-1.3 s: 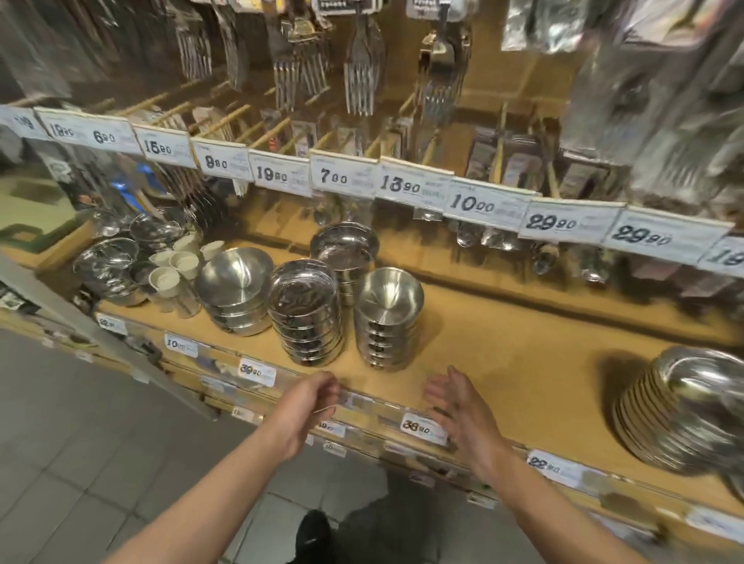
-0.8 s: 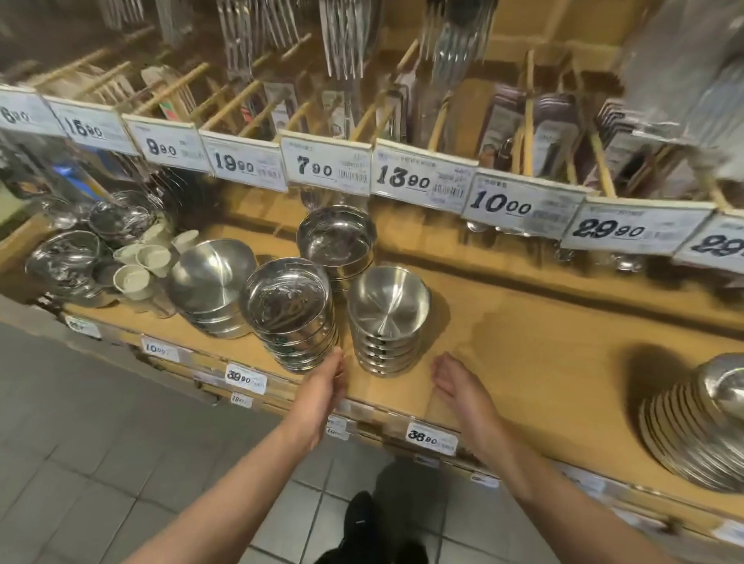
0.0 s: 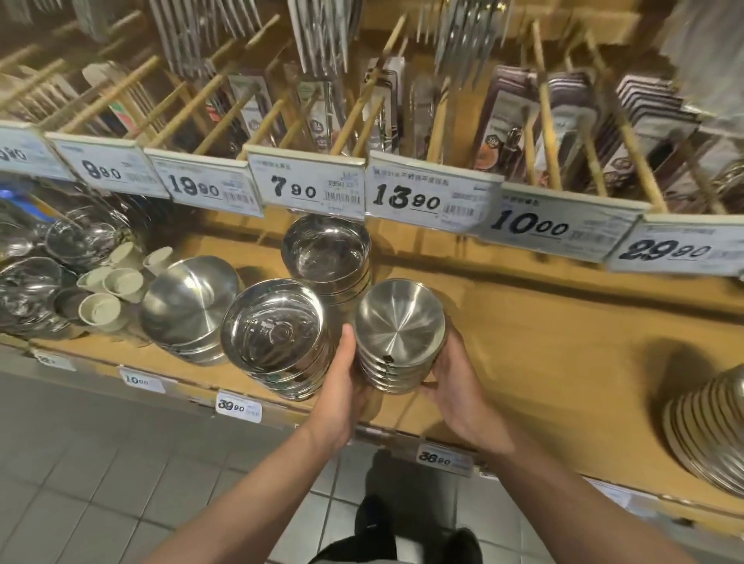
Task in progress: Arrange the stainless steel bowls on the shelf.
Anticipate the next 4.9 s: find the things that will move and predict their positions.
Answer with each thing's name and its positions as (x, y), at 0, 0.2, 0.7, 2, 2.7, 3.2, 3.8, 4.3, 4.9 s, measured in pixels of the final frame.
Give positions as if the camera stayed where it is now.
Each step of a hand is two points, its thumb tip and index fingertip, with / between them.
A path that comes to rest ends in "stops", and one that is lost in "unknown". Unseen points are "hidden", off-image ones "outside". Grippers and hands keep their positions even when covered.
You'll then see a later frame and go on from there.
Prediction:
stack of brushed steel bowls: (399, 334) (428, 344) (589, 381) (628, 389) stops
tall stack of shiny steel bowls: (279, 337) (279, 337) (279, 337) (279, 337) (279, 337) (284, 339) (350, 345) (487, 370) (498, 356)
left hand: (354, 327)/(380, 321) (385, 337)/(409, 333) (573, 372)/(560, 365) (527, 394)/(544, 408) (215, 368)/(229, 376) (231, 313)/(271, 323) (301, 315)/(339, 325) (450, 332)/(470, 334) (459, 321)/(476, 330)
right hand: (439, 315)/(415, 310) (472, 330)/(447, 319) (654, 380)/(604, 362) (671, 441)/(628, 433) (364, 353)/(351, 362) (322, 317)/(310, 314) (393, 337)/(368, 328) (549, 370)/(502, 353) (554, 356)/(515, 338)

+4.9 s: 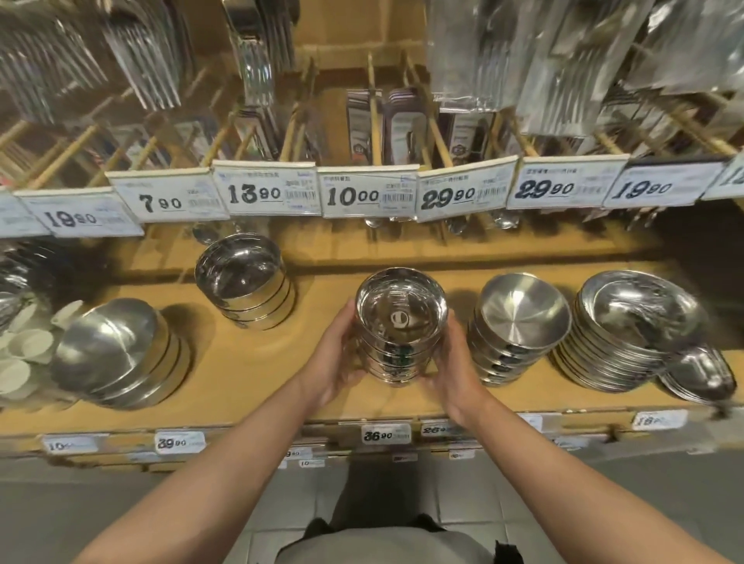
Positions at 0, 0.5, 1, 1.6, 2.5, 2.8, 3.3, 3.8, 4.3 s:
short stack of shiny steel bowls: (245, 280) (245, 280) (245, 280) (245, 280) (249, 286) (254, 303) (257, 349) (267, 333) (254, 335)
left hand: (358, 300)/(381, 307) (352, 290)/(376, 311) (336, 309)/(346, 325) (191, 343)/(208, 346) (206, 251)/(234, 264) (203, 284)/(239, 291) (207, 340)/(232, 347) (216, 327)/(235, 335) (204, 333)/(221, 343)
right hand: (441, 311)/(409, 305) (439, 313)/(413, 310) (452, 336)/(431, 337) (315, 345)/(309, 355) (279, 265)/(260, 274) (291, 286)/(269, 292) (297, 323)/(283, 330) (304, 315)/(287, 324) (291, 314)/(268, 327)

